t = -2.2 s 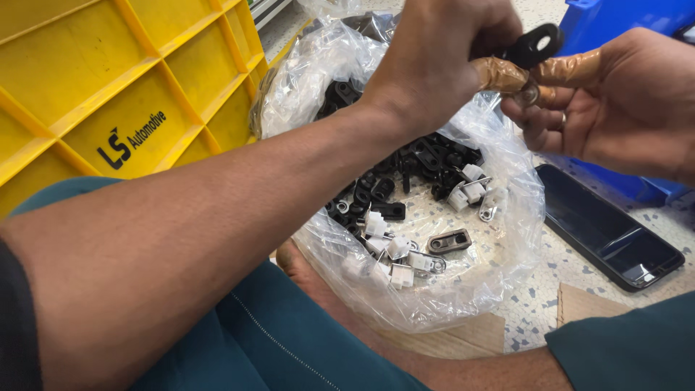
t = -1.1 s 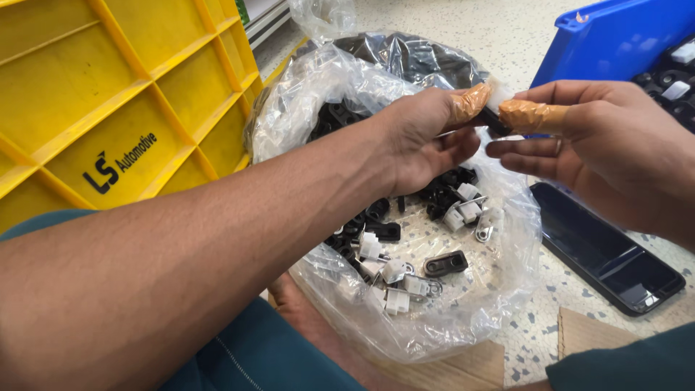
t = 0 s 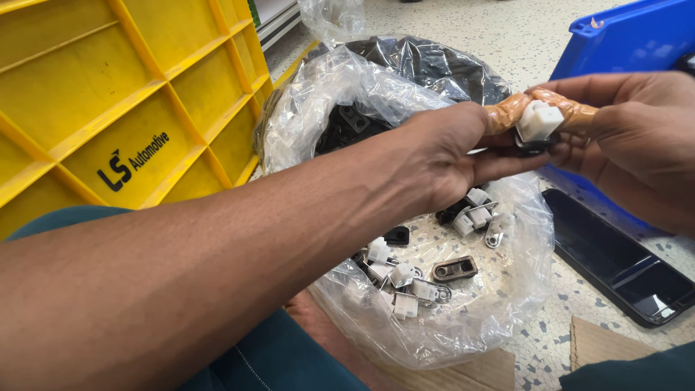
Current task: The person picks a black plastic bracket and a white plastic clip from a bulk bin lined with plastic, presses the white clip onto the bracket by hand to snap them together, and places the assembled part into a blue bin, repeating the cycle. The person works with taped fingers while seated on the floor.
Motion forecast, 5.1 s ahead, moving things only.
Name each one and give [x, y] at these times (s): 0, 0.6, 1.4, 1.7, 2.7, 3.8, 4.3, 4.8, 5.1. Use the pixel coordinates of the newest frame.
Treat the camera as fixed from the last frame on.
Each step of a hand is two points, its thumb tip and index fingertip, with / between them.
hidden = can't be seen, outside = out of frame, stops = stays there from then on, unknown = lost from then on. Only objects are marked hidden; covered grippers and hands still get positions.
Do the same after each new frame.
black plastic bracket: [535, 143] [549, 154] [539, 170] [543, 166] [557, 151] [524, 128] [541, 135] hidden hidden
white clip with metal plate: [539, 121] [555, 129] [555, 146] [507, 93] [526, 114] [495, 107] [511, 106] hidden hidden
black plastic bracket: [455, 268] [455, 268] [455, 268] [455, 268] [455, 268] [455, 268] [455, 268] [457, 268] [417, 81]
left hand: [523, 112]/[538, 123] [532, 115]/[545, 126] [542, 125]/[538, 146] [526, 95]/[515, 106] [542, 133]/[547, 143] [508, 122]/[513, 125] [524, 128]/[529, 133] [445, 258]/[443, 240] [425, 75]/[420, 86]
right hand: [554, 108]/[533, 100] [556, 95]/[520, 105] [557, 106]/[526, 126] [557, 100]/[535, 115] [552, 106]/[524, 113] [546, 99]/[521, 132] [555, 99]/[530, 111] [535, 163]/[515, 149] [437, 317]/[407, 283]

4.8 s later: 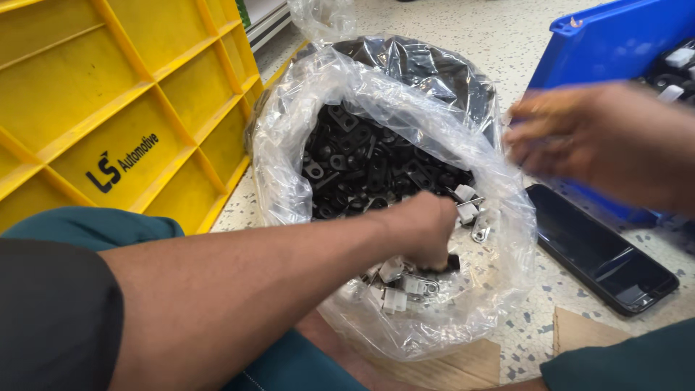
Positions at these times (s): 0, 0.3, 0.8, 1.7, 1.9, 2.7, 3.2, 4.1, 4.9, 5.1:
black plastic bracket: [445, 263] [403, 80] [433, 118] [488, 82] [496, 74] [497, 119] [512, 114] [515, 132] [533, 148] [535, 147]
white clip with metal plate: [416, 285] [416, 285] [481, 158] [517, 91] [516, 93] [518, 95] [507, 91] [514, 109] [547, 125] [546, 123]
left hand: [434, 253]/[433, 237] [411, 75]/[408, 85] [438, 103]/[435, 115] [479, 101]/[488, 96] [478, 101]/[488, 79] [484, 130]/[480, 114] [495, 94]/[504, 94] [498, 100]/[514, 114] [524, 113]/[533, 126] [525, 119]/[535, 130]
right hand: [520, 159]/[501, 146] [426, 311]/[397, 279] [494, 179]/[472, 152] [533, 104]/[511, 84] [546, 108]/[520, 94] [537, 104]/[527, 90] [542, 93]/[511, 102] [527, 83]/[507, 108] [545, 94]/[509, 103] [551, 85]/[515, 96]

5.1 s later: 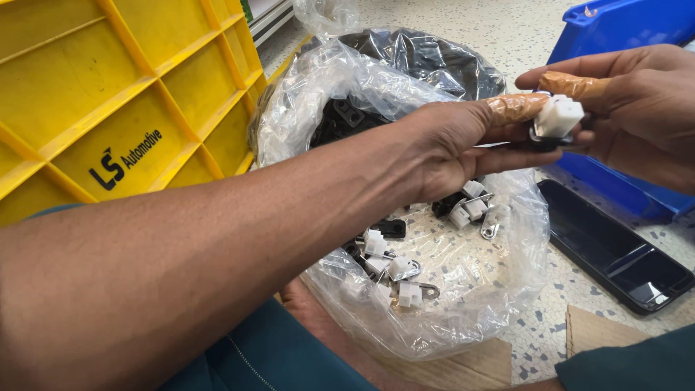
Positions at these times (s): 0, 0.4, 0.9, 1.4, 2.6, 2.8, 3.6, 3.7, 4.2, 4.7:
black plastic bracket: [548, 140] [541, 163] [541, 145] [541, 125] hidden hidden hidden hidden hidden hidden
white clip with metal plate: [558, 116] [556, 138] [489, 97] [521, 89] hidden hidden hidden hidden hidden hidden
black plastic bracket: [390, 228] [390, 228] [390, 228] [390, 228] [390, 228] [390, 228] [442, 138] [472, 129] [493, 88] [523, 63]
white clip with metal plate: [402, 268] [402, 268] [402, 268] [402, 268] [402, 268] [402, 268] [519, 120] [539, 82] [528, 89] [536, 83]
left hand: [537, 112]/[546, 124] [540, 123]/[539, 137] [514, 107]/[506, 108] [528, 103]/[542, 113] [391, 133]/[402, 131] [395, 196]/[400, 186] [454, 134]/[452, 142] [474, 127]/[468, 140] [488, 98]/[492, 88] [503, 84]/[511, 69]
right hand: [564, 76]/[525, 88] [553, 92]/[525, 102] [534, 93]/[512, 117] [559, 78]/[550, 78] [555, 83]/[521, 99] [427, 234]/[412, 218] [524, 139]/[502, 123] [550, 105]/[527, 83] [538, 109]/[532, 79] [561, 96]/[524, 92]

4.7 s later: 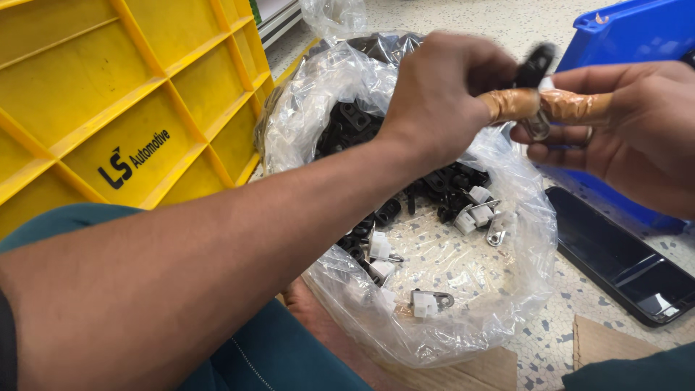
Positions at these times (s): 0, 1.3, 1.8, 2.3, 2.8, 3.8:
black plastic bracket: [533, 68] [519, 136] [538, 121] [561, 141] [566, 151] [529, 127]
white clip with metal plate: [545, 89] [532, 118] [541, 98] [573, 115] [578, 124] [509, 100]
left hand: [512, 89]/[520, 75] [516, 107]/[523, 118] [523, 88]/[538, 97] [547, 101]/[558, 110] [556, 118]/[557, 133] [518, 112]/[530, 129]
right hand: [570, 102]/[533, 98] [572, 95]/[536, 102] [565, 83]/[538, 86] [574, 79]/[527, 85] [578, 92]/[534, 92] [548, 91]/[525, 116]

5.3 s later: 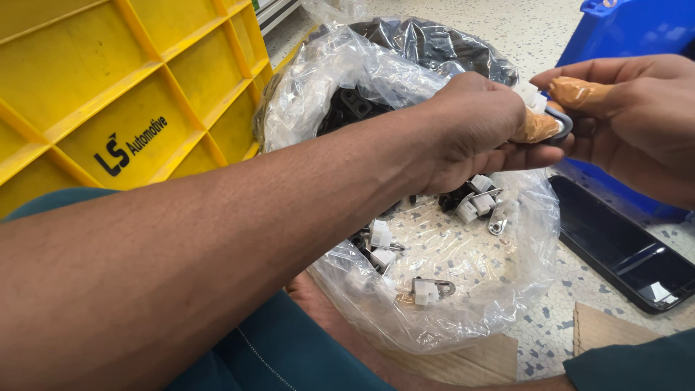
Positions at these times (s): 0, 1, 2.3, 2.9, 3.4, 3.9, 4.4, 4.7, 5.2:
black plastic bracket: hidden hidden [516, 67] [524, 86] [525, 99] [530, 128] [548, 107] [551, 126] [555, 149]
white clip with metal plate: [428, 292] hidden [547, 73] [544, 66] [540, 53] [548, 105] [560, 83] [565, 105] [565, 125]
left hand: [537, 120]/[539, 125] [388, 208]/[394, 195] [495, 89]/[505, 77] [511, 64]/[520, 87] [502, 86]/[514, 64] [534, 76]/[535, 102] [533, 72]/[544, 88] [550, 86]/[554, 100] [546, 107]/[549, 121]
right hand: [564, 85]/[536, 93] [433, 311]/[420, 297] [573, 88]/[546, 67] [565, 82]/[551, 60] [566, 70]/[561, 52] [574, 73]/[549, 75] [573, 71]/[544, 64] [576, 60]/[526, 85] [566, 75]/[521, 94]

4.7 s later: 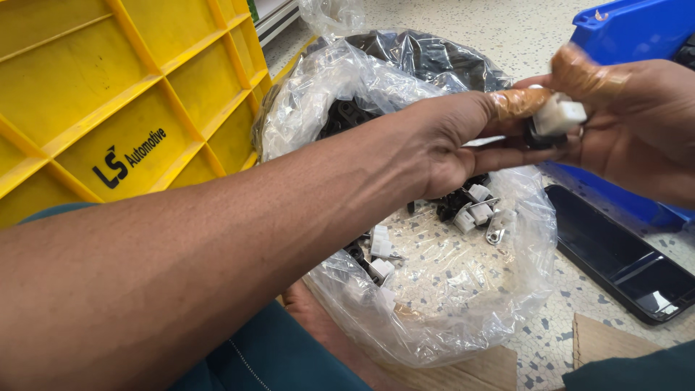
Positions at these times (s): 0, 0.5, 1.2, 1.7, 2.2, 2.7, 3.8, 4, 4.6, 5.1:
black plastic bracket: [546, 136] [551, 159] [539, 147] [530, 139] [547, 151] [547, 161] hidden hidden hidden hidden
white clip with metal plate: [559, 115] [560, 135] [516, 88] [506, 100] [520, 113] [527, 119] hidden hidden hidden hidden
left hand: [544, 97]/[548, 110] [540, 117]/[544, 131] [522, 97]/[520, 111] [514, 116]/[527, 132] [530, 126]/[536, 140] [536, 129]/[538, 145] [424, 197]/[429, 189] [435, 214]/[441, 200] [433, 217]/[439, 205] [456, 132]/[459, 138]
right hand: [569, 72]/[521, 95] [560, 86]/[516, 104] [556, 95]/[534, 108] [543, 110]/[522, 115] [546, 105]/[524, 111] [546, 114]/[517, 119] [469, 239]/[440, 203] [467, 238]/[437, 208] [444, 241]/[438, 222] [500, 163]/[483, 156]

